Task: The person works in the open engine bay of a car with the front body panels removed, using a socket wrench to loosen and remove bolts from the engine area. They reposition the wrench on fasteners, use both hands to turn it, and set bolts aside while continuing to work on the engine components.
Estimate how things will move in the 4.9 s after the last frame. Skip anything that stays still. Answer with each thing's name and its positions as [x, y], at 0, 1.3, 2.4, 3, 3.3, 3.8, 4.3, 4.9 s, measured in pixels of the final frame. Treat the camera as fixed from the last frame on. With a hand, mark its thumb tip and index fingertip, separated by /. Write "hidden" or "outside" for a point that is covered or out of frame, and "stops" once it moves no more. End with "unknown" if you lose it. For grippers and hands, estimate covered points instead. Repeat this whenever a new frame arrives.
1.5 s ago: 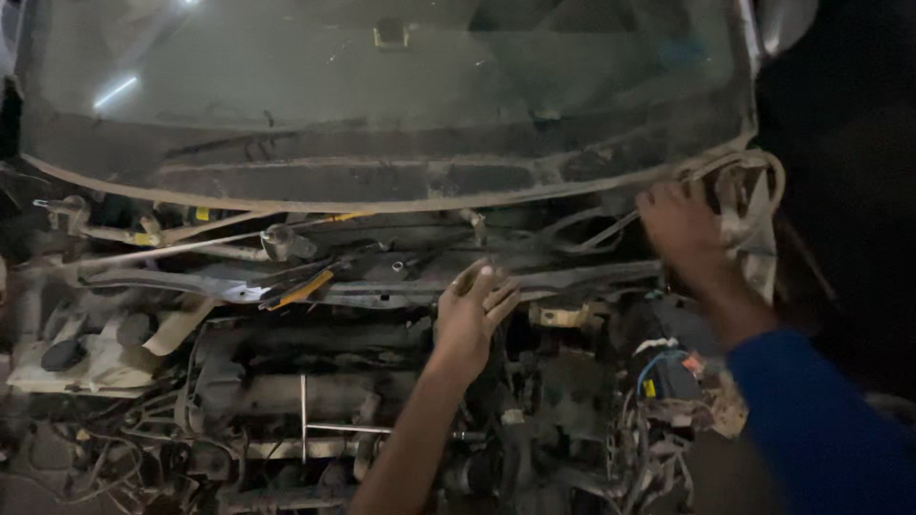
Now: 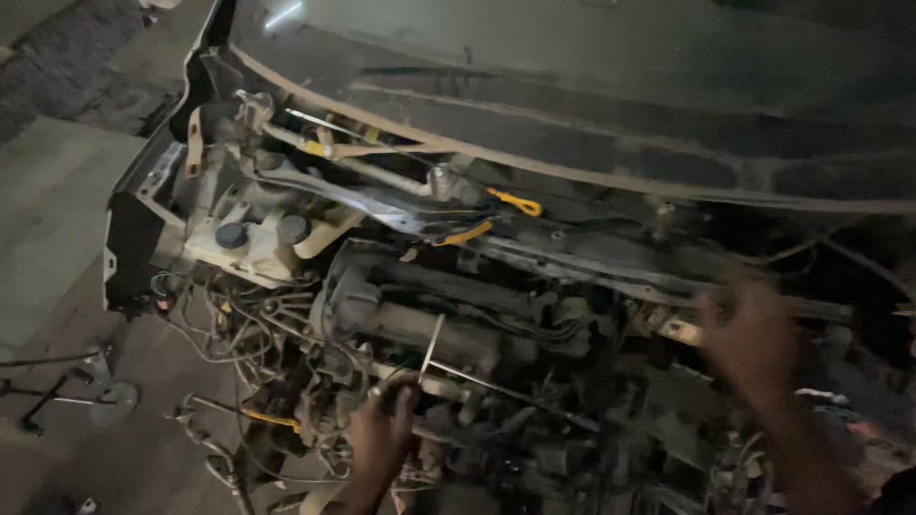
metal T-handle socket wrench: [498, 388] [606, 440] outside [334, 360] [260, 254] [255, 230] [272, 226] [273, 223]
black plastic wiring harness rail: [479, 433] [479, 433] [479, 433] [479, 433] [479, 433] [479, 433] [479, 433] [429, 390]
left hand: [408, 394]/[408, 379] [367, 449]/[339, 393] [384, 456]/[374, 403] [351, 370]/[384, 357] [279, 295]/[287, 308] [239, 235]/[255, 223] [258, 229]/[268, 219] [428, 378]/[432, 364]
right hand: [702, 302]/[731, 290] [606, 400]/[597, 414] outside/[607, 513] [333, 451]/[319, 427] [403, 399]/[406, 377] [430, 395]/[435, 381] [432, 399]/[437, 385] [450, 398]/[476, 382]

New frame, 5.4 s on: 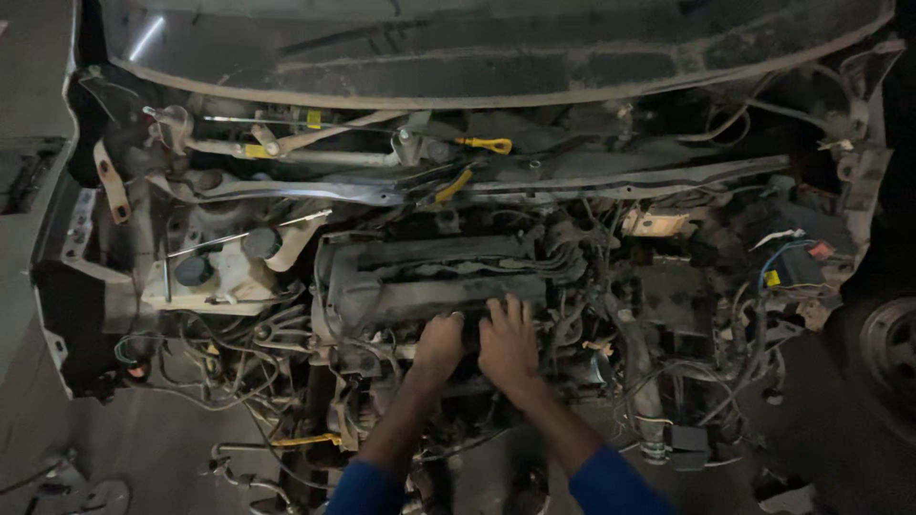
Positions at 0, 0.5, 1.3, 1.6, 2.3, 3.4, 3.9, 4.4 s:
left hand: [459, 335]/[457, 328] [469, 337]/[465, 319] [469, 334]/[457, 322] [467, 336]/[464, 325] [467, 345]/[463, 328] [459, 348]/[463, 325] [473, 346]/[466, 327] [473, 340]/[474, 317]
right hand: [490, 337]/[493, 331] [488, 334]/[488, 326] [484, 333]/[493, 320] [485, 337]/[496, 317] [483, 334]/[491, 327] [475, 320]/[490, 339] [478, 324]/[491, 340] [487, 340]/[490, 336]

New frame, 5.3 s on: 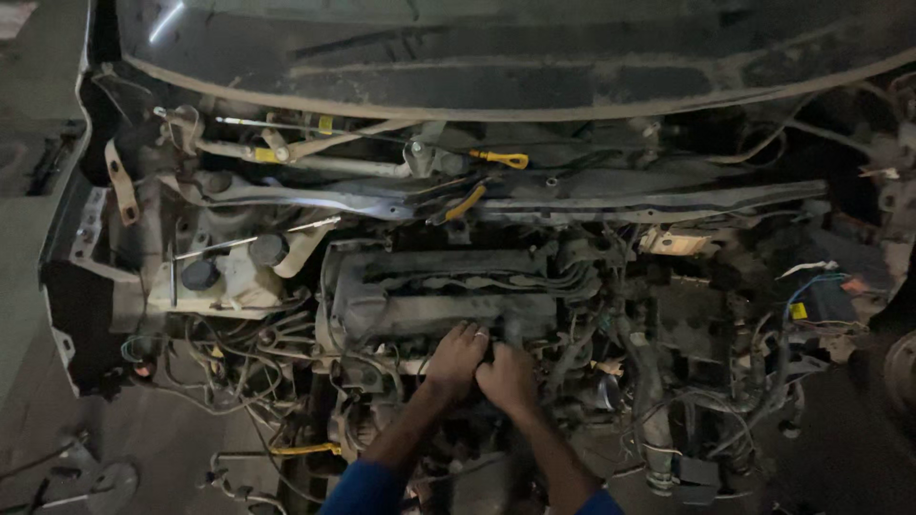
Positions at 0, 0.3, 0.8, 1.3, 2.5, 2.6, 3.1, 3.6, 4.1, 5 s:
black plastic wiring harness rail: [472, 365] [469, 365] [468, 363] [471, 365] [482, 365] [483, 366] [476, 354] [484, 350] [477, 349] [472, 350]
left hand: [477, 353]/[482, 333] [476, 353]/[480, 341] [480, 354]/[483, 338] [476, 346]/[477, 338] [513, 376]/[520, 340] [508, 374]/[512, 348] [514, 353]/[505, 341] [528, 348]/[519, 339] [519, 353]/[515, 335] [518, 375]/[502, 349]
right hand: [484, 356]/[497, 367] [484, 356]/[490, 356] [487, 355]/[497, 355] [493, 359]/[504, 359] [536, 368]/[541, 364] [536, 368]/[543, 369] [530, 368]/[541, 349] [529, 349]/[531, 339] [535, 358]/[548, 363] [535, 350]/[542, 356]

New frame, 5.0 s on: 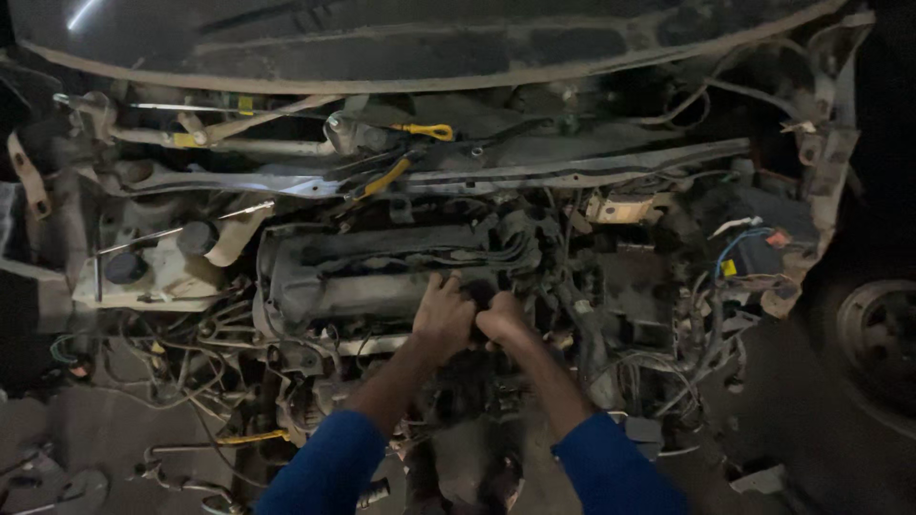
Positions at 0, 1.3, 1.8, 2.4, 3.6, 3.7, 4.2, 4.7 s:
black plastic wiring harness rail: [421, 325] [422, 325] [419, 327] [411, 309] [397, 303] stops
left hand: [466, 345]/[450, 322] [469, 338]/[456, 324] [472, 332]/[468, 316] [363, 312]/[360, 312] [375, 334]/[377, 320] [377, 335]/[378, 319] [374, 340]/[374, 311] [373, 349]/[368, 311]
right hand: [484, 320]/[490, 326] [473, 321]/[470, 321] [480, 318]/[491, 321] [462, 294]/[472, 297] [374, 345]/[384, 357] [377, 349]/[386, 357] [379, 347]/[392, 358] [372, 340]/[385, 354]

